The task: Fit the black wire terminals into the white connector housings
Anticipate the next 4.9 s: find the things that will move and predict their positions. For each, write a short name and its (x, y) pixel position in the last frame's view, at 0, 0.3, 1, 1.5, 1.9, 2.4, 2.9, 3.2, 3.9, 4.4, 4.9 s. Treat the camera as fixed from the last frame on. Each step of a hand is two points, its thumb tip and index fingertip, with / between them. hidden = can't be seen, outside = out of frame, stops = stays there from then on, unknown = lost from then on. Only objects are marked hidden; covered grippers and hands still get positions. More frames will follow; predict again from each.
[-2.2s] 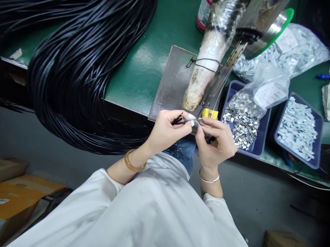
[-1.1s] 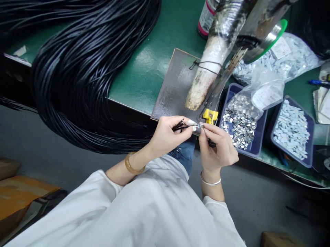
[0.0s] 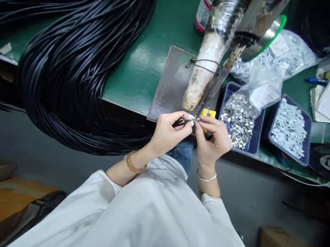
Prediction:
black wire ends: (179, 122) (179, 122) (167, 120) (189, 153) (180, 124) (181, 128) (181, 132) (180, 134) (178, 136) (179, 135) (175, 131)
small metal connector: hidden hidden hidden hidden hidden (206, 134) (199, 133) (200, 133) (200, 136) (198, 135) (197, 135)
left hand: (192, 123)/(195, 124) (193, 123)/(195, 125) (182, 121)/(180, 129) (205, 170)/(204, 172) (193, 131)/(194, 129) (200, 134)/(195, 134) (197, 135)/(193, 136) (197, 137)/(194, 139) (197, 140)/(195, 142) (201, 144)/(191, 146) (201, 145)/(190, 141)
right hand: (198, 124)/(198, 123) (196, 126)/(198, 127) (264, 138)/(279, 132) (229, 122)/(229, 124) (241, 123)/(242, 127) (211, 135)/(214, 139) (201, 133)/(200, 132) (200, 134)/(200, 134) (207, 134)/(202, 138) (199, 136)/(198, 135) (200, 136)/(199, 133)

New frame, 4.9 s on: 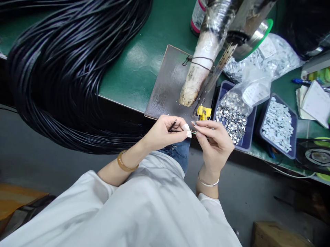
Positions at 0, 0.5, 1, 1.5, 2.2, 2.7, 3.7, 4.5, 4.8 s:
black wire ends: (173, 126) (174, 126) (177, 129) (174, 121) (174, 119) (175, 117) (176, 115) (176, 118) (175, 118)
small metal connector: (194, 130) (194, 130) (193, 128) (191, 125) (193, 122) (194, 118) (193, 117) (192, 119) (192, 119)
left hand: (198, 139)/(187, 136) (195, 136)/(185, 134) (191, 134)/(187, 136) (192, 125)/(190, 125) (191, 123)/(189, 127) (192, 120)/(184, 124) (190, 118)/(179, 123) (190, 120)/(181, 125) (191, 119)/(187, 125)
right hand: (197, 131)/(196, 128) (202, 130)/(203, 127) (193, 132)/(193, 132) (194, 136)/(192, 134) (196, 131)/(195, 127) (201, 126)/(202, 125) (194, 124)/(196, 123) stops

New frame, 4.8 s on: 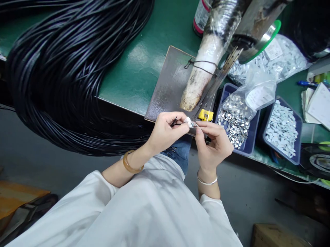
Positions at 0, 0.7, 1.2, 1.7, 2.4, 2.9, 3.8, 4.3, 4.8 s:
black wire ends: (176, 122) (178, 121) (177, 128) (175, 125) (177, 124) (178, 131) (174, 123) (174, 121) (184, 140)
small metal connector: (193, 124) (195, 120) (195, 128) (193, 123) (193, 120) (192, 129) (194, 122) (194, 122) (197, 140)
left hand: (192, 124)/(188, 130) (192, 122)/(193, 124) (192, 130)/(190, 134) (190, 124)/(190, 128) (187, 124)/(194, 122) (190, 132)/(190, 134) (192, 123)/(189, 129) (191, 121)/(191, 127) (188, 128)/(187, 140)

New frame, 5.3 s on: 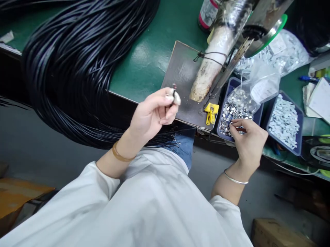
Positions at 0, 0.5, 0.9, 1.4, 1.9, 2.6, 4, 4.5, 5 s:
black wire ends: (174, 93) (190, 119) (187, 123) (188, 124) (193, 126) (190, 127) (186, 115) stops
small metal connector: hidden hidden (208, 120) (205, 121) (202, 124) (204, 124) (201, 114) (202, 110) (203, 112)
left hand: (177, 91)/(175, 103) (201, 121)/(200, 121) (206, 126)/(200, 125) (201, 123)/(202, 125) (199, 124)/(200, 128) (201, 128)/(203, 127) (202, 115)/(200, 118) (203, 112)/(198, 116) (200, 112)/(199, 118)
right hand: (232, 126)/(231, 128) (238, 120)/(238, 123) (211, 124)/(210, 125) (206, 125)/(204, 123) (205, 126)/(202, 123) (204, 124)/(203, 123) (201, 124)/(203, 123) (203, 121)/(205, 121) (203, 120)/(205, 119)

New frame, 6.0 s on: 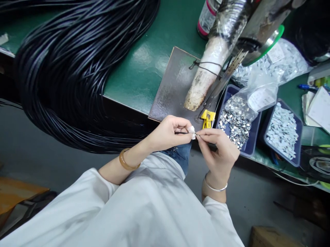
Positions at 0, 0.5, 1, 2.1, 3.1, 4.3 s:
black wire ends: (181, 132) (180, 127) (182, 125) (182, 123) (181, 122) hidden
small metal connector: (196, 134) (199, 129) (198, 122) (199, 120) (198, 120) hidden
left hand: (196, 140)/(191, 139) (195, 127)/(194, 131) (193, 126)/(194, 130) (195, 122)/(195, 126) (195, 123)/(194, 127) (97, 117)/(107, 110)
right hand: (198, 137)/(198, 140) (205, 129)/(208, 129) (199, 128)/(200, 127) (197, 127)/(198, 126) (197, 126)/(198, 125) (223, 146)/(222, 134)

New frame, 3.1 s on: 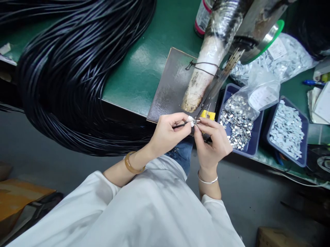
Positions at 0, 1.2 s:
left hand: (193, 125)/(192, 128) (94, 122)/(104, 114)
right hand: (196, 128)/(196, 126) (223, 148)/(222, 136)

